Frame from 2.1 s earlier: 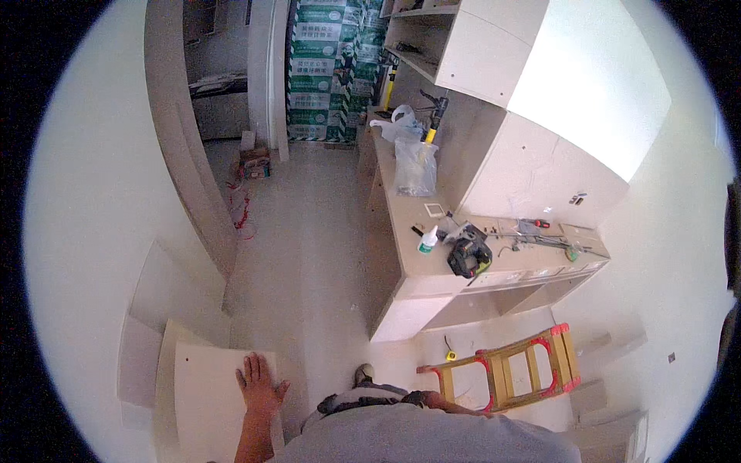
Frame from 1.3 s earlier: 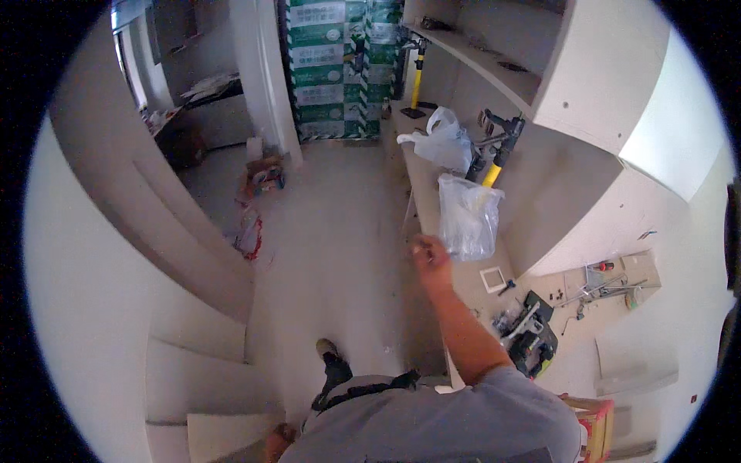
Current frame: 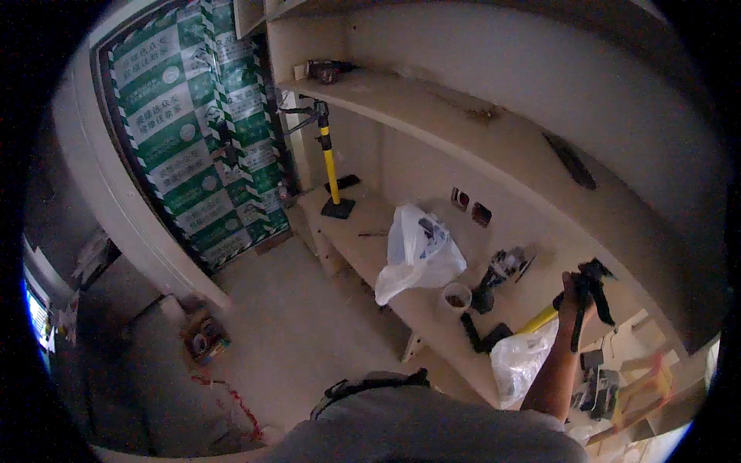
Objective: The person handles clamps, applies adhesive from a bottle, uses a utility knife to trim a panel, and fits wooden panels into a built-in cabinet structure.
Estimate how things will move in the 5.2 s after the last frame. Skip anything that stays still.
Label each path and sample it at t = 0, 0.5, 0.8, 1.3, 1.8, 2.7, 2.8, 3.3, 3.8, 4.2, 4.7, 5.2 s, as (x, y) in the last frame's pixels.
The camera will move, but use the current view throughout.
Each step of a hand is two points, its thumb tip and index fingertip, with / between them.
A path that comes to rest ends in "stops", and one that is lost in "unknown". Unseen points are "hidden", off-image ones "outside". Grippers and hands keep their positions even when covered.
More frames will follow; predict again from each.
yellow and black support jack: (550, 310) (555, 335) (547, 303) (534, 301) stops
yellow and black support jack: (328, 156) (328, 156) (328, 156) (329, 153) (329, 149) (334, 145) (331, 142) (325, 137) (324, 137) (322, 136) (298, 139) (270, 190)
left hand: (300, 419)/(299, 414) (308, 263)/(308, 261) (304, 165)/(306, 158) (322, 139)/(333, 140) (335, 141)/(338, 144) (348, 144)/(348, 144) (350, 141)/(349, 141) (350, 130)/(347, 134) (351, 127)/(350, 136) (351, 126)/(353, 133) (322, 136)/(322, 142) (254, 173)/(259, 176)
right hand: (566, 278)/(580, 267) (583, 318)/(594, 310) (583, 289)/(594, 285) (581, 352)/(633, 366) (580, 357)/(613, 337) (606, 366)/(636, 352) (602, 370)/(636, 367) (561, 406)/(582, 412) (542, 403)/(559, 403) (532, 402)/(544, 402) (523, 404)/(532, 399) (537, 360)/(563, 366)

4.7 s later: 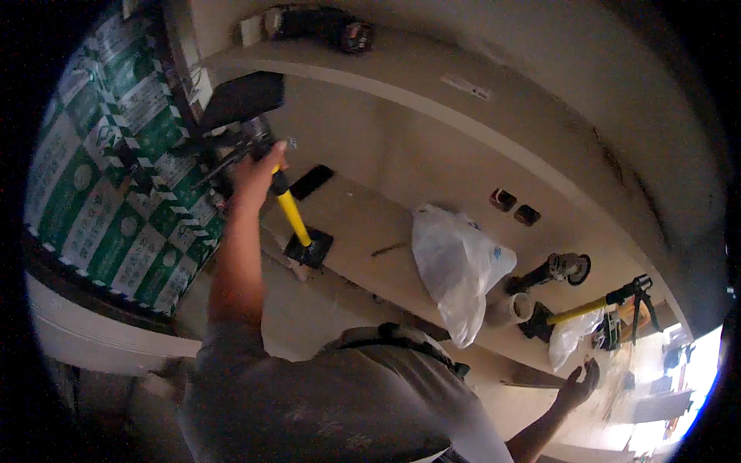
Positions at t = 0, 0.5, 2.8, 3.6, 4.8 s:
yellow and black support jack: (591, 307) (591, 307) outside outside outside
yellow and black support jack: (282, 191) (227, 275) (438, 397) (613, 416) (657, 447)
left hand: (282, 145)/(279, 151) (189, 241)/(196, 237) (448, 400)/(443, 395) (616, 418)/(619, 411) unknown
right hand: (582, 369)/(589, 364) (578, 330)/(594, 327) outside outside outside

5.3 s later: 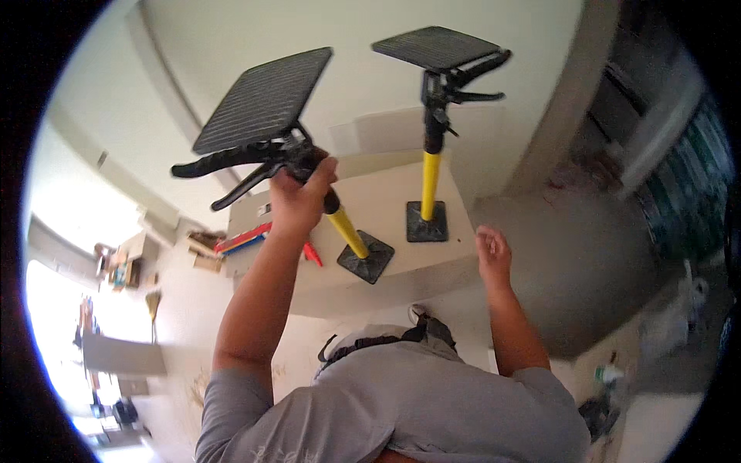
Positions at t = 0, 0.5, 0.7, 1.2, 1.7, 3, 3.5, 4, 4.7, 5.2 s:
yellow and black support jack: (332, 206) (318, 214) stops
white glue bottle with green label: hidden (607, 369) (607, 369) (607, 369) (607, 369) (642, 345) (663, 341) (664, 349) (660, 346) (661, 338)
white glue bottle cap: hidden (622, 370) (622, 370) (622, 370) (622, 370) (645, 343) (654, 348) (666, 350) (689, 329) (688, 319)
left hand: (330, 161)/(325, 160) (301, 237)/(270, 208) (390, 295)/(388, 266) (536, 336)/(545, 330) (588, 361)/(607, 350) (628, 345)/(630, 350) (663, 342)/(655, 359) (668, 342)/(663, 352) (686, 324)/(684, 334) (685, 311)/(682, 325)
right hand: (477, 238)/(480, 231) (477, 382)/(479, 375) (499, 394)/(502, 388) (547, 413)/(549, 409) (530, 427)/(536, 426) (580, 395)/(583, 397) (640, 347)/(633, 345) (637, 343)/(638, 363) (642, 335)/(646, 356) (641, 331)/(649, 348)

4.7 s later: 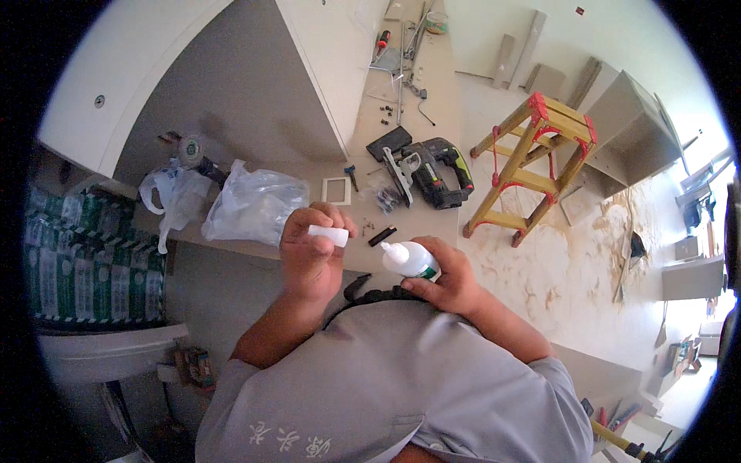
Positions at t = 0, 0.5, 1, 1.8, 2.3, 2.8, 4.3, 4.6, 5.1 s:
white glue bottle with green label: (411, 260) (418, 281) (418, 277) (409, 292) (397, 281) (385, 278) (435, 254) stops
white glue bottle cap: (329, 235) (358, 280) (342, 276) (376, 282) (363, 267) (355, 266) (444, 245) stops
left hand: (326, 250)/(326, 223) (350, 300)/(354, 267) (335, 289)/(338, 258) (378, 289)/(372, 270) (366, 274)/(360, 244) (359, 272)/(351, 240) (356, 250)/(354, 246) (359, 254)/(356, 254) (364, 248)/(354, 255)
right hand: (404, 287)/(408, 246) (408, 299)/(410, 262) (409, 303)/(412, 266) (401, 312)/(401, 275) (396, 299)/(398, 264) (389, 297)/(390, 261) (428, 268)/(429, 255) unknown

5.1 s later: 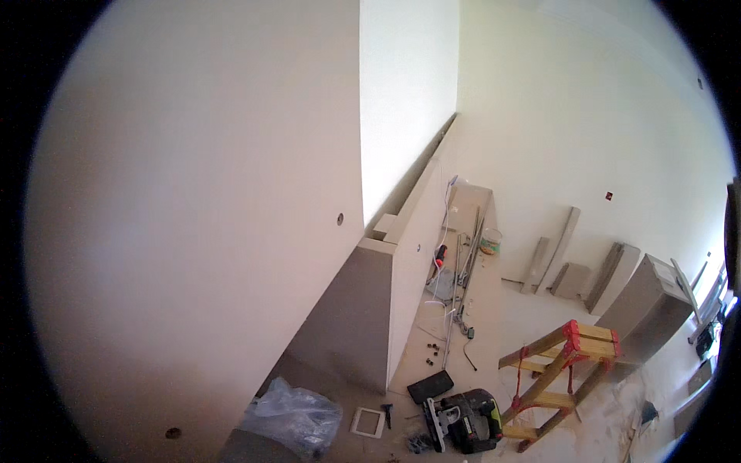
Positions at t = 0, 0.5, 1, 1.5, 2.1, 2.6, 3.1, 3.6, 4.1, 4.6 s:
white glue bottle cap: outside outside outside outside outside outside (456, 461) (471, 454) (483, 452) (489, 453)
clear plastic bag of hardware: (292, 419) (292, 419) (292, 419) (292, 419) (292, 419) (292, 419) (292, 419) (312, 410) (295, 456) (184, 419)
left hand: outside outside outside outside outside outside (326, 455)/(323, 454) (310, 406)/(294, 394) (282, 454)/(281, 443) (182, 430)/(178, 424)

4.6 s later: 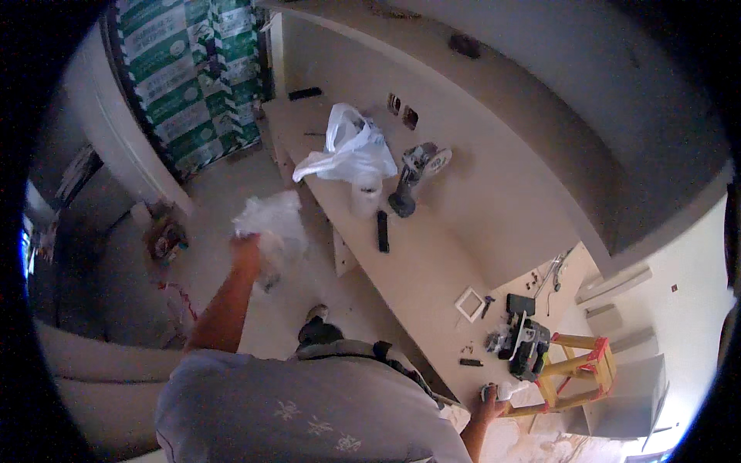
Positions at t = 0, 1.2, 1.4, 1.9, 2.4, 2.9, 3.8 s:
white glue bottle with green label: (500, 392) (425, 311) (418, 277) (401, 246) stops
white glue bottle cap: (519, 387) (439, 308) (428, 277) (410, 252) stops
clear plastic bag of hardware: (272, 229) (301, 90) (301, 86) (297, 98) stops
dark slotted metal plane blade: (464, 45) (464, 45) (464, 45) (464, 45) (464, 40) (486, 45) (395, 274)
left hand: (262, 239)/(259, 232) (303, 102)/(289, 92) (299, 95)/(289, 80) (282, 94)/(287, 82) (304, 124)/(310, 118) (306, 147)/(309, 146) (382, 205)/(396, 217)
right hand: (492, 387)/(499, 384) (413, 310)/(430, 316) (406, 275)/(425, 280) (433, 259)/(439, 250) (442, 39)/(477, 31) (466, 54)/(502, 54) (378, 302)/(384, 302)

